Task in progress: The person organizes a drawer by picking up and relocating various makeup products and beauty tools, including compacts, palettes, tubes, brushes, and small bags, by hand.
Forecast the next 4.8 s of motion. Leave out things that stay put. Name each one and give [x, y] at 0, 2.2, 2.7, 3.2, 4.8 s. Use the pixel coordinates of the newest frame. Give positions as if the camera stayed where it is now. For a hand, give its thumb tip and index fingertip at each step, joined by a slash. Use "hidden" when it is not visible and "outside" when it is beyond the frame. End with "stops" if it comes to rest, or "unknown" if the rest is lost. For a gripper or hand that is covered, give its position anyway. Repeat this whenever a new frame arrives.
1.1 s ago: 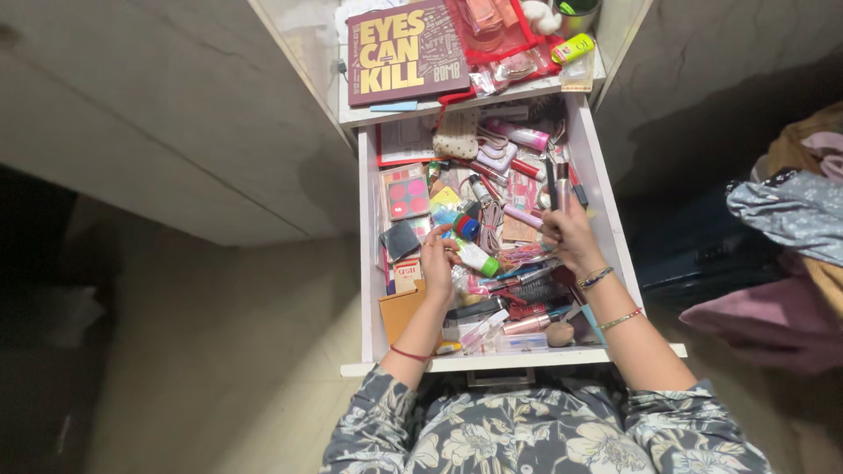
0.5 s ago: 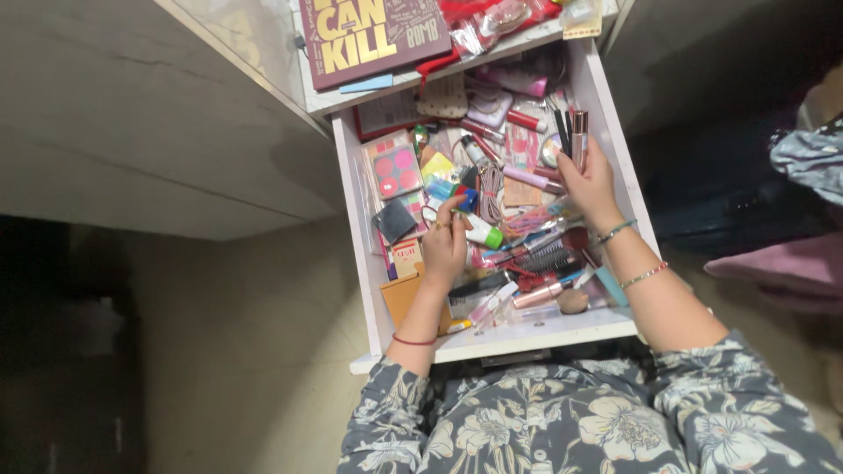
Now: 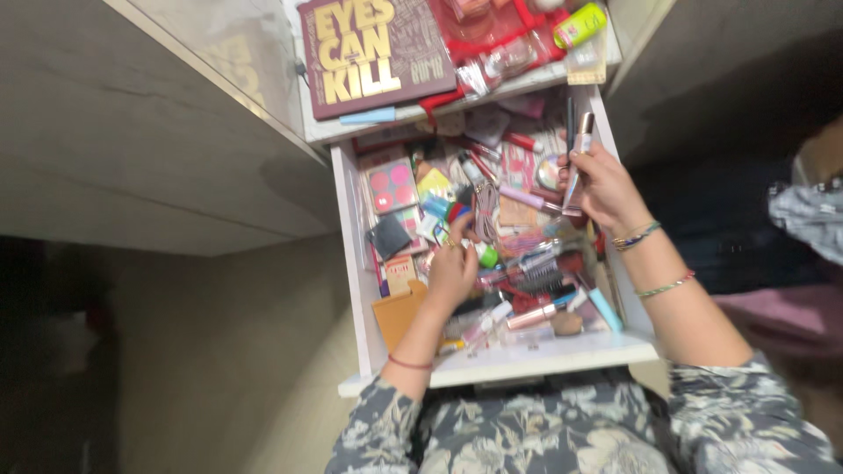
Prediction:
thin red bangle: hidden [424, 233] [437, 232] [435, 247] hidden
clear plastic packet: [543, 257] [543, 257] hidden hidden [474, 258]
left hand: [470, 246]/[468, 214] [449, 242]/[434, 201] [451, 236]/[453, 214] [467, 257]/[465, 232] [485, 261]/[482, 253]

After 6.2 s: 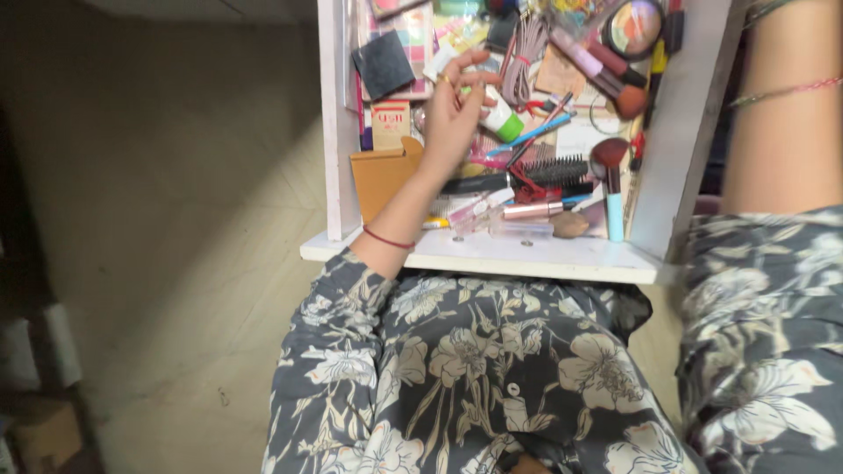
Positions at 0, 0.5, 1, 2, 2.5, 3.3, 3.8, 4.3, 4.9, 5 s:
clear blue container with multicolored caps: [480, 50] [480, 50] [480, 50] [537, 43] [594, 3] [560, 57] [564, 46] [565, 60] [566, 51] [568, 51]
red cosmetic tube: hidden [432, 83] [432, 83] [432, 83] [432, 83] [432, 83] [439, 78] [444, 73] [467, 56] [486, 52]
thin red bangle: [448, 82] [503, 97] [509, 111] hidden hidden [404, 50] [413, 39] [394, 35] hidden hidden
left hand: [482, 85]/[483, 52] [527, 125]/[546, 104] [539, 141]/[546, 130] [495, 70]/[496, 58] [450, 97]/[464, 80] [428, 88]/[435, 86] [433, 82]/[441, 72] [433, 82]/[428, 61] [454, 53]/[451, 42] [473, 45]/[466, 46]

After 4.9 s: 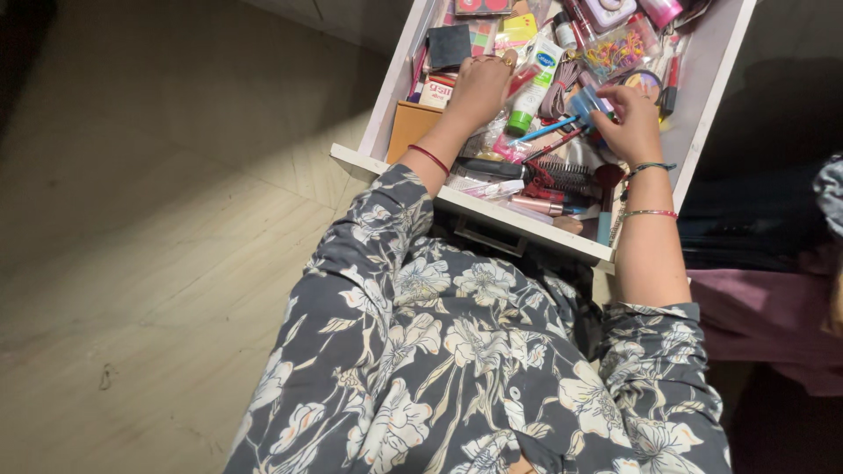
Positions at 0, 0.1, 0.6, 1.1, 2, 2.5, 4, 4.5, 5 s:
white Cetaphil tube with green cap: [533, 87] [533, 87] [533, 87] [541, 66] [546, 87] [550, 109] [558, 136] [539, 135] [560, 119]
clear blue container with multicolored caps: [594, 107] [596, 107] [612, 126] [628, 145] stops
red cosmetic tube: [522, 80] [537, 83] [572, 99] [587, 133] [574, 151] stops
crumpled silver-white tube: hidden hidden hidden hidden hidden [542, 61] [551, 75] [555, 105] [570, 104]
left hand: [509, 78]/[509, 71] [525, 77]/[519, 78] [538, 94]/[532, 85] [530, 120]/[538, 117] [509, 52]/[491, 16] [559, 128]/[557, 107] [548, 94]/[538, 101] [552, 101]/[540, 104] [523, 100]/[511, 99]
right hand: [595, 112]/[601, 94] [591, 111]/[600, 90] [574, 104]/[589, 81] [608, 110]/[622, 106] [577, 101]/[588, 84] [565, 94]/[578, 66] [569, 97]/[581, 73] [563, 104]/[582, 73] [589, 96]/[604, 83]

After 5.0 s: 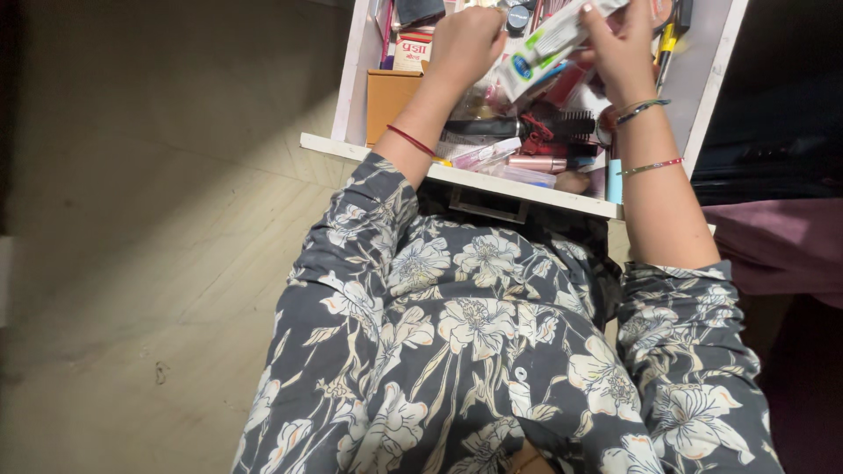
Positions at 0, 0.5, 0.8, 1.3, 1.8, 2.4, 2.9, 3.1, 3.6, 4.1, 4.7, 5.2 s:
white Cetaphil tube with green cap: [553, 46] [564, 30] [580, 43] [529, 45] [498, 24] [505, 22] outside outside [480, 3] [491, 4] [525, 12] outside
crumpled silver-white tube: [564, 26] [566, 20] [581, 30] [540, 14] [496, 3] outside outside outside outside outside [551, 11] outside
coiled mauve strap: [553, 5] [553, 5] [553, 5] hidden hidden hidden [547, 33] [547, 22] outside outside [566, 48] [566, 48]
left hand: [508, 31]/[494, 33] [523, 67]/[516, 52] [524, 55]/[510, 33] [533, 43]/[535, 40] [498, 34]/[491, 18] [512, 18]/[511, 15] outside/[486, 1] outside outside/[479, 7] outside/[498, 9] [528, 16]/[517, 10] outside/[468, 6]
right hand: [585, 12]/outside [576, 20]/outside [610, 10]/outside [591, 28]/[589, 11] outside [537, 40]/outside [531, 65]/[555, 50] [541, 45]/[557, 15] outside [573, 8]/outside [550, 21]/[558, 32] [680, 8]/[685, 14]

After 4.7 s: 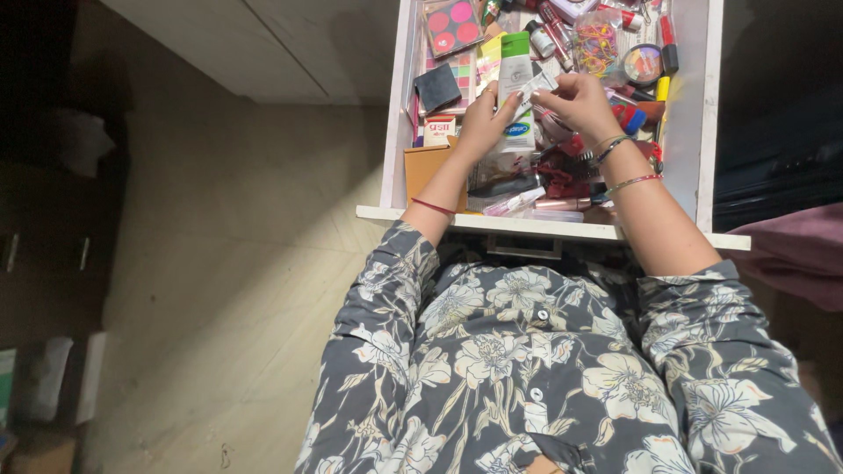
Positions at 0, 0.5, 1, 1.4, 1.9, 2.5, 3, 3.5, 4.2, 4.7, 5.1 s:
white Cetaphil tube with green cap: [515, 92] [479, 74] [489, 76] [519, 82] [550, 82] [591, 105] [613, 85] stops
crumpled silver-white tube: [535, 90] [491, 76] [502, 72] [534, 83] [555, 107] hidden hidden hidden hidden hidden hidden
coiled mauve strap: [553, 125] [553, 125] [553, 125] [553, 125] [553, 125] [553, 125] [567, 66] [553, 80] stops
thin dark bangle: [523, 100] [523, 100] [523, 100] [523, 100] [523, 100] [523, 100] [523, 100] [528, 108] [476, 114] hidden hidden
small round black-lidded jar: [524, 100] [524, 100] [524, 100] [524, 100] [524, 100] [479, 108] [480, 106] hidden hidden [473, 107] [473, 107]
left hand: [517, 96]/[508, 92] [481, 81]/[468, 95] [489, 80]/[481, 84] [503, 81]/[505, 78] [461, 72]/[468, 59] [481, 117]/[482, 97] [482, 112]/[478, 98] [471, 91]/[474, 77] [481, 95]/[486, 82] [443, 82]/[445, 67] [467, 91]/[459, 78]
right hand: [536, 96]/[546, 103] [652, 67]/[658, 70] unknown

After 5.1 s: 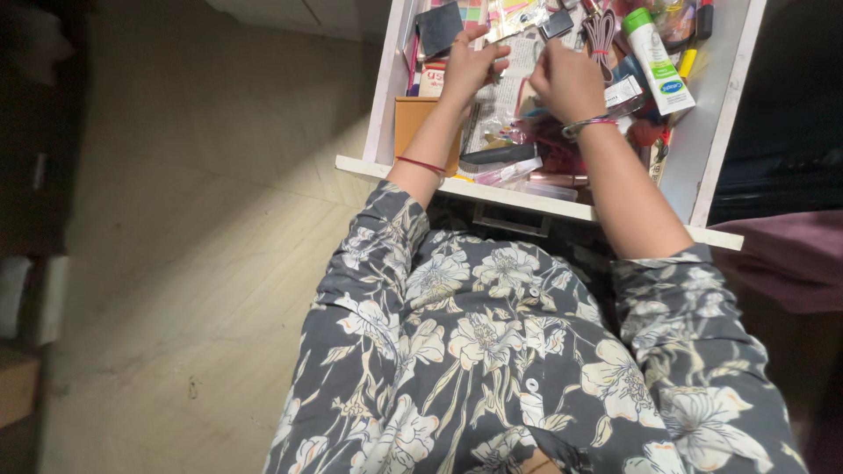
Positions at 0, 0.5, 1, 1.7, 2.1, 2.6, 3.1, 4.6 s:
small round black-lidded jar: [500, 66] [500, 66] [508, 90] [524, 74] [525, 86] [523, 63] [515, 55] [544, 69]
small clear jar of red beads: hidden hidden hidden hidden hidden hidden [563, 42] [542, 83]
left hand: [494, 45]/[486, 29] [448, 22]/[453, 9] [474, 30]/[479, 20] [517, 61]/[524, 95] [528, 68]/[531, 91] [523, 50]/[524, 52] [520, 56]/[520, 37] [526, 70]/[525, 57]
right hand: [533, 73]/[542, 70] [523, 89]/[511, 56] [511, 95]/[510, 73] [518, 81]/[537, 73] [525, 104]/[545, 85] [578, 48]/[569, 30] [570, 48]/[566, 35] [549, 72]/[551, 61]

